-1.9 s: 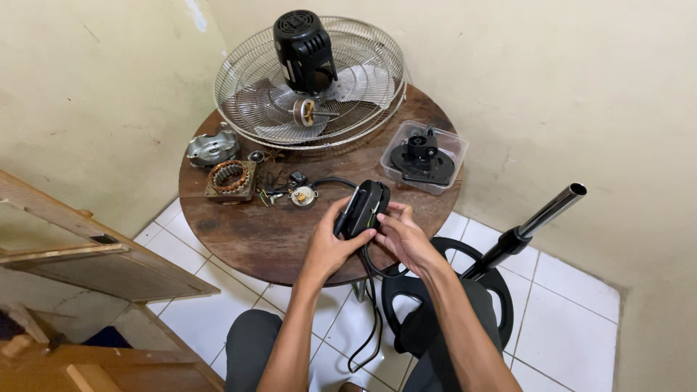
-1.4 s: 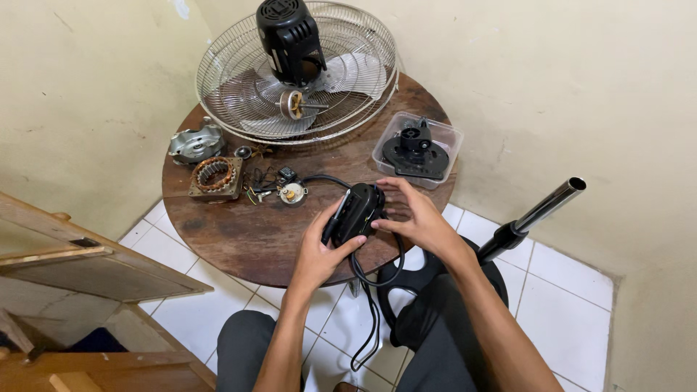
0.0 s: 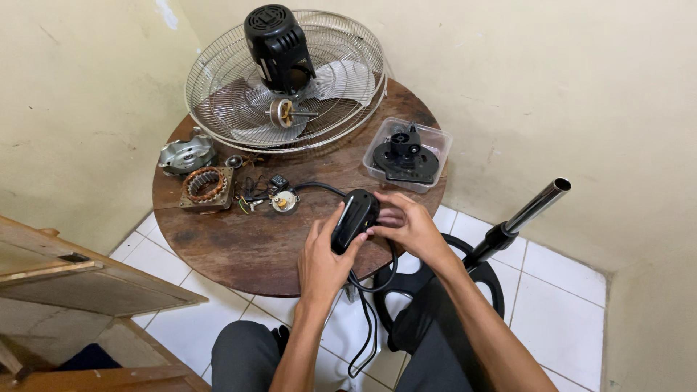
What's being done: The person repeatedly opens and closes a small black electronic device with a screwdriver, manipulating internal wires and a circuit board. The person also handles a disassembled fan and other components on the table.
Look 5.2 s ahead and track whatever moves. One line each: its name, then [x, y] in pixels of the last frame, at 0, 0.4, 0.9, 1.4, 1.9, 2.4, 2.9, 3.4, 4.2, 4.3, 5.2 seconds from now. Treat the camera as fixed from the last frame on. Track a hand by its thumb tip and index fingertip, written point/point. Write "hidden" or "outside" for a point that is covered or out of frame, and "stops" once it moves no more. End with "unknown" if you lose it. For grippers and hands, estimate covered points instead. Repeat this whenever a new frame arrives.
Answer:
black oval control box with cord: [356, 220] [357, 219] [358, 221] [355, 224] [352, 216] [358, 216] [352, 218] [351, 220] [344, 233] [345, 234] [355, 231]
black-handled screwdriver: [340, 223] [342, 221] [344, 223] [341, 223] [322, 225] [323, 223] [327, 231] [331, 234] [315, 237] [314, 236] [322, 239]
left hand: [366, 236]/[341, 204] [366, 235]/[346, 199] [363, 240]/[350, 201] [359, 250]/[346, 202] [342, 237]/[329, 209] [345, 235]/[336, 215] [352, 243]/[334, 217] [354, 251]/[333, 220] [332, 252]/[330, 228] [331, 251]/[331, 228] [357, 262]/[336, 226]
right hand: [372, 231]/[371, 194] [374, 229]/[377, 196] [375, 231]/[377, 198] [366, 228]/[362, 218] [358, 235]/[362, 205] [356, 233]/[359, 209] [368, 217]/[346, 212] [351, 227]/[351, 208] [349, 233]/[355, 199] [348, 232]/[358, 201] [363, 211]/[365, 198]

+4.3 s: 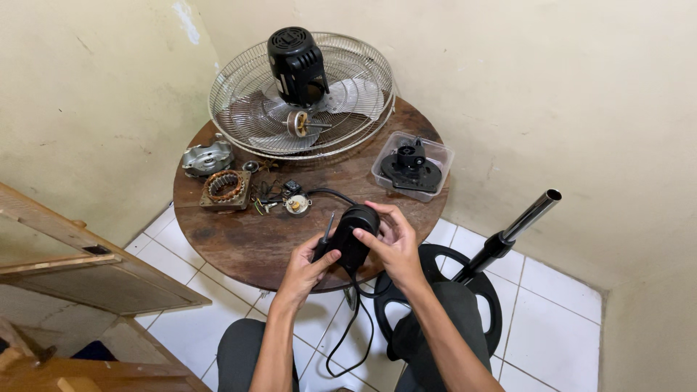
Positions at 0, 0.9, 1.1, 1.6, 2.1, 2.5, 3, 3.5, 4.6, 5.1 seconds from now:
black oval control box with cord: [354, 235] [364, 233] [364, 231] [368, 235] [369, 231] [367, 228] [368, 229] stops
black-handled screwdriver: [325, 237] [333, 240] [336, 237] [348, 243] [345, 233] [329, 229] [340, 231] [347, 232] [356, 235] [355, 236]
left hand: [340, 252]/[340, 231] [365, 263]/[345, 229] [367, 253]/[347, 228] [371, 256]/[356, 221] [367, 242]/[351, 217] [338, 229]/[343, 219] [358, 233]/[351, 218] [367, 237]/[355, 218] [375, 244]/[358, 218] [376, 245]/[357, 221]
right hand: [358, 233]/[368, 204] [372, 214]/[374, 203] [407, 205]/[377, 201] [409, 211]/[381, 208] [406, 210]/[382, 206] [406, 211]/[380, 204] [406, 211]/[380, 205] [406, 212]/[383, 206] [404, 209]/[377, 205] [400, 208]/[379, 203]

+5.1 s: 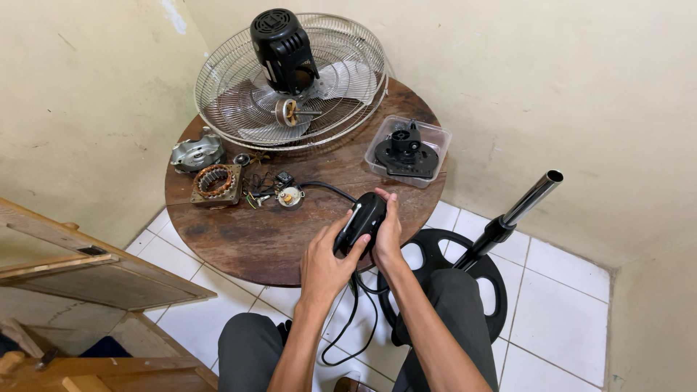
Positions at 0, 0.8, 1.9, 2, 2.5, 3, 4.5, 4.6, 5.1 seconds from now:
black oval control box with cord: [364, 223] [364, 221] [366, 199] [368, 200] [372, 202] [370, 205] [364, 215] [363, 214] [356, 212]
black-handled screwdriver: [347, 228] [329, 225] [332, 229] [333, 229] [327, 228] [327, 218] [340, 215] [336, 214] [312, 206]
left hand: [369, 236]/[349, 211] [350, 222]/[342, 213] [353, 243]/[348, 231] [354, 243]/[348, 232] [342, 232]/[342, 228] [335, 224]/[331, 225] [336, 228]/[331, 217] [332, 230]/[333, 221] [334, 220]/[334, 225]
right hand: [396, 196]/[374, 191] [368, 208]/[372, 181] [383, 194]/[369, 196] [384, 195]/[371, 193] [389, 198]/[393, 175] [381, 203]/[394, 179] [366, 213]/[382, 193] [365, 213]/[383, 193] [358, 218]/[376, 190]

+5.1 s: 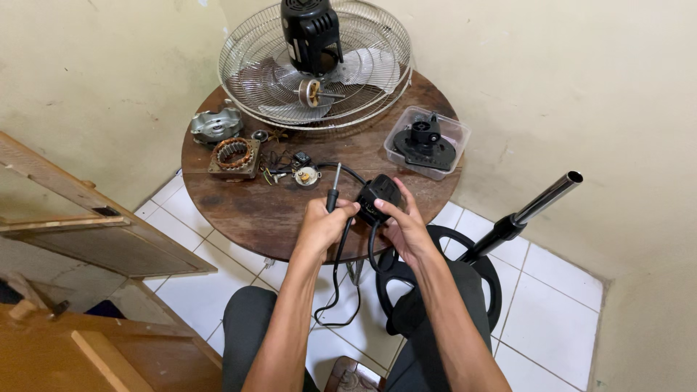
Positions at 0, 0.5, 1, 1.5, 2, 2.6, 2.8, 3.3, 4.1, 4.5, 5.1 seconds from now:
black oval control box with cord: [377, 199] [377, 201] [376, 201] [376, 200] [369, 199] [368, 196] [371, 202] [376, 213] [379, 220] [380, 214] [381, 210]
black-handled screwdriver: [333, 191] [334, 190] [332, 191] [332, 194] [331, 195] [328, 200] [329, 202] [335, 207] [338, 211] [344, 210] [354, 208]
left hand: [355, 206]/[354, 211] [358, 201]/[357, 213] [354, 203]/[355, 215] [349, 199]/[350, 213] [352, 194]/[342, 217] [344, 212]/[345, 199] [347, 219]/[347, 201] [349, 224]/[352, 208] [352, 230]/[355, 208] [359, 229]/[355, 206] [365, 221]/[357, 197]
right hand: [380, 205]/[396, 181] [379, 203]/[391, 182] [378, 206]/[392, 181] [372, 213]/[392, 179] [376, 200]/[385, 175] [373, 204]/[381, 178] [372, 210]/[383, 175] [392, 224]/[384, 177] [393, 239]/[390, 189] [397, 233]/[396, 190] [407, 200]/[401, 175]

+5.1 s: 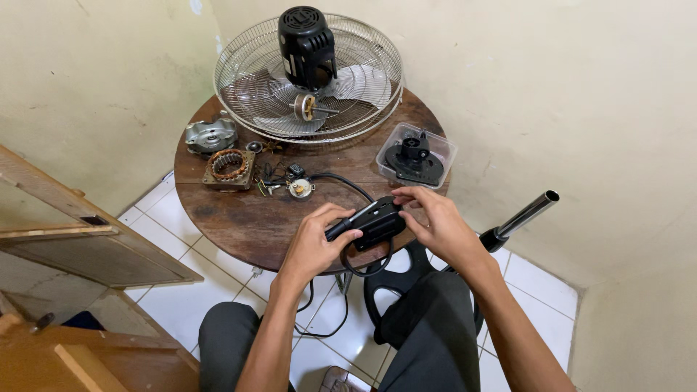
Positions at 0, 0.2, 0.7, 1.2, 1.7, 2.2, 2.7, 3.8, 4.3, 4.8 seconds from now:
black oval control box with cord: [376, 223] [378, 222] [369, 216] [354, 203] [354, 211] [362, 204] [359, 206] [334, 215] stops
black-handled screwdriver: [350, 221] [348, 221] [332, 213] [320, 202] [340, 207] [354, 200] [350, 205] [308, 213] stops
left hand: [361, 234]/[353, 211] [362, 233]/[354, 210] [344, 225]/[344, 210] [331, 205]/[333, 208] [348, 218]/[338, 204] [366, 221]/[354, 194] [362, 223]/[347, 198] [324, 211]/[314, 202] stops
right hand: [401, 214]/[395, 190] [406, 208]/[406, 184] [405, 211]/[400, 184] [367, 222]/[382, 177] [364, 220]/[377, 182] [360, 230]/[381, 184] [373, 220]/[374, 187] [329, 244]/[346, 200] [328, 244]/[341, 202] [329, 246]/[337, 200]

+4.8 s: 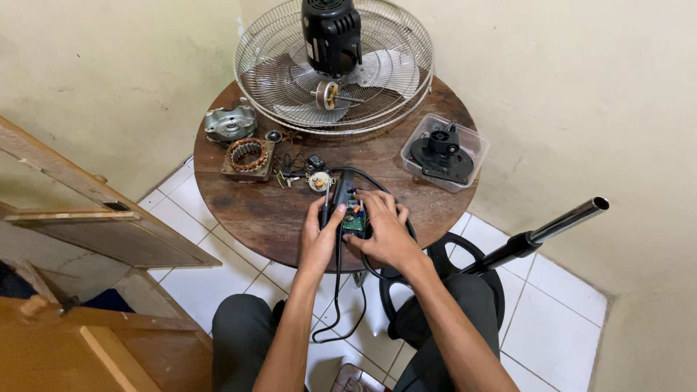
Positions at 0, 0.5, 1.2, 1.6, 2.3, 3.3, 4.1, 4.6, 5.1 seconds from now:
black oval control box with cord: [350, 208] [348, 207] [358, 204] [355, 205] [359, 204] [372, 205] [371, 200] [374, 201] [376, 203]
black-handled screwdriver: [326, 205] [324, 203] [363, 208] [360, 211] [348, 208] [352, 208] [359, 192] stops
left hand: [342, 206]/[333, 195] [338, 200]/[330, 192] [375, 221]/[359, 195] [375, 222]/[356, 196] [371, 222]/[353, 194] [371, 216]/[360, 199] [379, 197]/[365, 196] [383, 194]/[370, 196] [385, 201]/[369, 196]
right hand: [347, 242]/[357, 195] [347, 244]/[363, 181] [372, 222]/[378, 200] [366, 234]/[374, 200] [384, 213]/[375, 200] [384, 212]/[386, 181] [391, 196]/[380, 182] [395, 196]/[380, 186] [396, 198]/[382, 191]

